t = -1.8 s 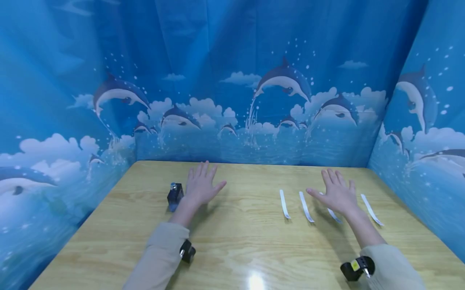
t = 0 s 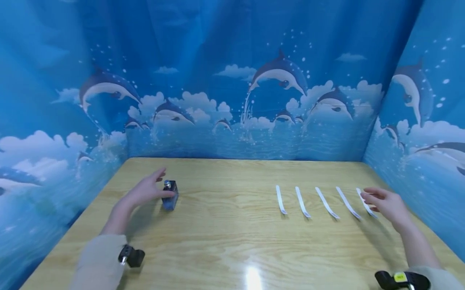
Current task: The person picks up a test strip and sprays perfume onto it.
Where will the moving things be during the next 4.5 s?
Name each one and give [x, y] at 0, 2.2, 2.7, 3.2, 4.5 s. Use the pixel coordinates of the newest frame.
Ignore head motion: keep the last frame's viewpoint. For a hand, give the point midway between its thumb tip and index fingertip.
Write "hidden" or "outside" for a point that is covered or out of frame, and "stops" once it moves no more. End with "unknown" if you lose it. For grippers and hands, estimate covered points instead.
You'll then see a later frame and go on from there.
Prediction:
dark perfume bottle: [171, 196] [170, 196] [170, 197] [172, 192] [204, 180]
white paper test strip: [365, 203] hidden hidden [358, 190] [329, 182]
left hand: [169, 179] [170, 193] [170, 194] [171, 185] [208, 172]

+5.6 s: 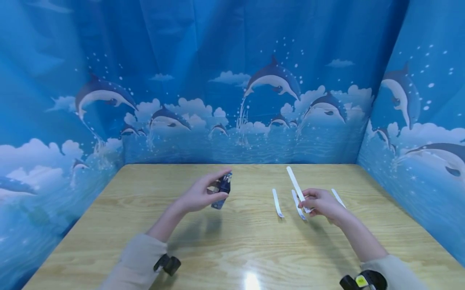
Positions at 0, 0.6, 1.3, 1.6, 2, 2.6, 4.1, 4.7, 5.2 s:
dark perfume bottle: [222, 189] [228, 190] [231, 189] [231, 189] stops
white paper test strip: [298, 189] [282, 192] [266, 197] [265, 197] [264, 198] [265, 198] stops
left hand: [230, 181] [237, 181] [240, 182] [241, 183] [243, 184] stops
right hand: [301, 200] [283, 203] [270, 207] [267, 207] [268, 207] [268, 208] [270, 204] stops

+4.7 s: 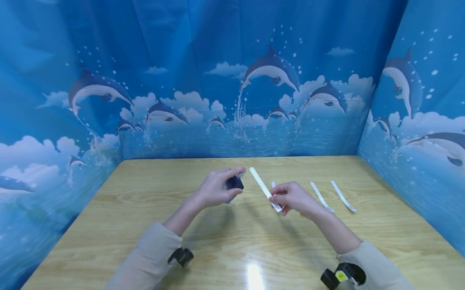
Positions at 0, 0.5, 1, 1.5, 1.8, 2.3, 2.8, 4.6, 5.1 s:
dark perfume bottle: [233, 184] [233, 185] [229, 182] [225, 180] [221, 179] [218, 182] [216, 183] hidden hidden
white paper test strip: [265, 189] [265, 189] [268, 188] [274, 184] [292, 180] [323, 181] [346, 184] hidden [356, 193]
left hand: [244, 180] [243, 181] [238, 175] [233, 172] [229, 172] [227, 172] [226, 174] unknown
right hand: [269, 198] [269, 197] [271, 197] [277, 194] [295, 190] [326, 193] [351, 194] unknown

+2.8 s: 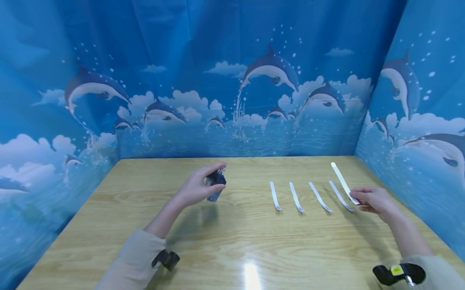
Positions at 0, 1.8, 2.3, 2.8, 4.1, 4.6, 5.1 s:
white paper test strip: [344, 184] hidden [360, 195] stops

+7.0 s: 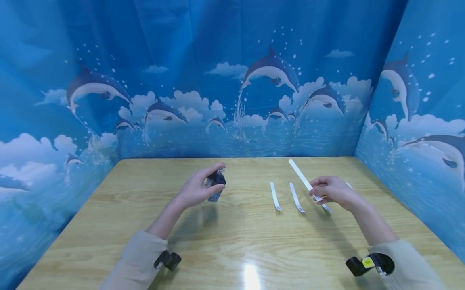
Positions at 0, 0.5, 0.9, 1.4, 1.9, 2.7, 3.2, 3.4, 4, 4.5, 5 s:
dark perfume bottle: [216, 184] [218, 184] [219, 183] [222, 184] [225, 186] [229, 187] stops
white paper test strip: [305, 180] [290, 179] [277, 181] [267, 186] stops
left hand: [225, 174] [227, 175] [229, 175] [232, 175] [235, 178] [239, 181] [236, 179] [236, 180] [237, 181] [239, 180] [241, 183]
right hand: [310, 191] [295, 188] [281, 191] [272, 195] stops

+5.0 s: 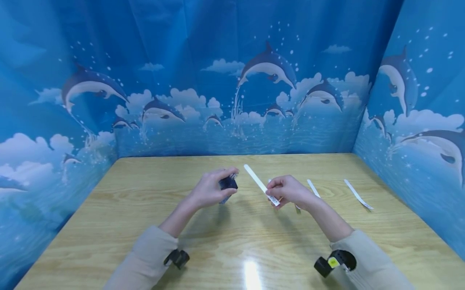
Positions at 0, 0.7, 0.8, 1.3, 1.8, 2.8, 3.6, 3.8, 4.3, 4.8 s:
white paper test strip: [262, 185] [263, 184] [265, 184] [284, 181] [310, 181] [337, 187] [338, 192] stops
right hand: [266, 193] [268, 193] [269, 193] [286, 189] [312, 190] [338, 195] [340, 201] [340, 202] [341, 203] [346, 203]

